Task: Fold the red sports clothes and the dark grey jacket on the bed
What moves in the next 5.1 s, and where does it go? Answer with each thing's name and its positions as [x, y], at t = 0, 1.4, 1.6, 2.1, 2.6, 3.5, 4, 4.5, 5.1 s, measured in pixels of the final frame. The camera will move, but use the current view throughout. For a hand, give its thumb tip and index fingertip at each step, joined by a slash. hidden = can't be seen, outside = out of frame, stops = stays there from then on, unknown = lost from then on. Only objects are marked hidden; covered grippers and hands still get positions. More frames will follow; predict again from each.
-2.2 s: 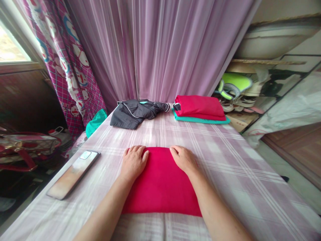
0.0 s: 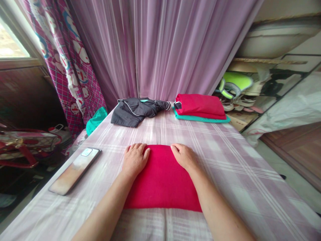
left hand: [149, 148]/[148, 146] [144, 147]/[139, 146] [142, 149]/[135, 149] [140, 149]/[134, 150] [154, 157]/[151, 148] [123, 172]/[123, 170] [127, 174]/[126, 174] [129, 175]/[126, 177] [135, 169]/[133, 163]
right hand: [173, 146]/[169, 149] [174, 147]/[175, 148] [178, 150]/[180, 151] [176, 149]/[178, 148] [165, 156]/[164, 148] [199, 174]/[198, 177] [196, 177]/[195, 179] [194, 178]/[196, 185] [199, 174]/[198, 164]

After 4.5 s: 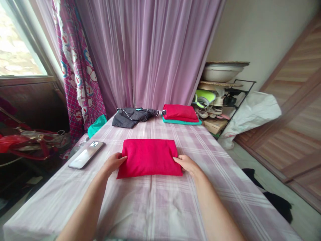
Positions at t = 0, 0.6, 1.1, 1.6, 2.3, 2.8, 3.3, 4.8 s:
red sports garment: [149, 158] [151, 155] [172, 111] [180, 106] stops
dark grey jacket with teal panels: [131, 116] [131, 116] [131, 116] [131, 116] [131, 114] [134, 119] [138, 126] [144, 128]
left hand: [127, 157]/[125, 159] [131, 150]/[130, 147] [157, 106]/[156, 105] [167, 116]/[166, 112] [127, 125]/[127, 127] unknown
right hand: [172, 158]/[173, 162] [173, 151]/[173, 146] [190, 107]/[191, 103] [179, 113]/[181, 108] [183, 144]/[181, 142] [183, 143]/[181, 142] [183, 143]/[181, 142] [193, 125]/[183, 126]

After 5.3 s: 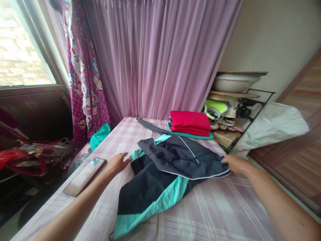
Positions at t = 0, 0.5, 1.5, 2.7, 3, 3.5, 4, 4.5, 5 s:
dark grey jacket with teal panels: [168, 169] [167, 168] [165, 171] [157, 170] [158, 170] [163, 171] [161, 175] [158, 176] [157, 177]
left hand: [130, 158]/[128, 155] [134, 141]/[133, 141] [142, 157]/[141, 151] [143, 161]/[140, 151] [143, 159]/[140, 151] [142, 153]/[141, 153] [136, 165]/[135, 158] [130, 187]/[130, 178] [119, 156]/[119, 152]

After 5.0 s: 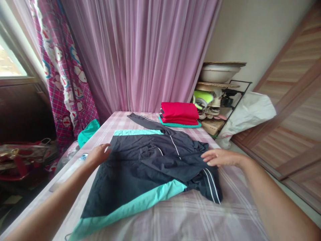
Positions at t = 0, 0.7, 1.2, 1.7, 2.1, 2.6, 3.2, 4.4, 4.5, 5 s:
dark grey jacket with teal panels: [150, 164] [154, 163] [148, 148] [146, 148] [147, 151] [149, 151] [150, 152] [156, 153] [156, 154] [151, 153]
left hand: [110, 149]/[111, 146] [118, 130]/[115, 130] [127, 139]/[126, 136] [135, 171]/[135, 172] [133, 178]/[133, 168] [132, 180]/[133, 170] stops
right hand: [206, 165]/[200, 159] [178, 131]/[180, 131] [171, 143]/[169, 139] [174, 151]/[171, 154] [186, 194]/[185, 191] [198, 164]/[200, 167] [192, 161]/[195, 154] [207, 162]/[210, 160] [204, 156]/[208, 150] [176, 164]/[177, 156]

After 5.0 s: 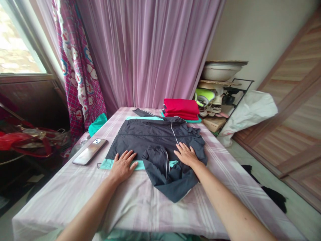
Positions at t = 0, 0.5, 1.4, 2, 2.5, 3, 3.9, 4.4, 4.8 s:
left hand: [137, 162]/[137, 154] [135, 151]/[133, 155] [134, 141]/[133, 136] [129, 141]/[126, 135] [129, 140]/[127, 136] [132, 144]/[131, 140] [138, 156]/[138, 148] stops
right hand: [175, 152]/[177, 145] [182, 142]/[183, 138] [185, 145]/[187, 140] [164, 141]/[164, 137] [184, 141]/[185, 137] [184, 147]/[184, 143] [156, 178]/[159, 174] [217, 138]/[214, 132] [182, 167]/[184, 167]

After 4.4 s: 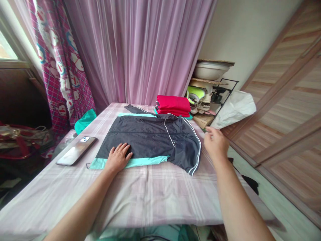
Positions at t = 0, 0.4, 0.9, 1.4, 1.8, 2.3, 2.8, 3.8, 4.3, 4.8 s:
left hand: [131, 153]/[130, 145] [131, 153]/[131, 145] [132, 153]/[131, 145] [131, 157]/[130, 148] [142, 150]/[138, 150] [143, 154]/[141, 146] [143, 155]/[141, 146] [116, 151]/[111, 144] [117, 153]/[115, 146] [117, 154]/[118, 147]
right hand: [207, 134]/[204, 128] [174, 162]/[176, 161] [174, 150]/[177, 152] [167, 147]/[168, 142] [173, 146]/[175, 141] [174, 146]/[175, 139] [177, 140]/[181, 134] [165, 150]/[166, 143] [168, 147]/[171, 143] [162, 136]/[163, 133]

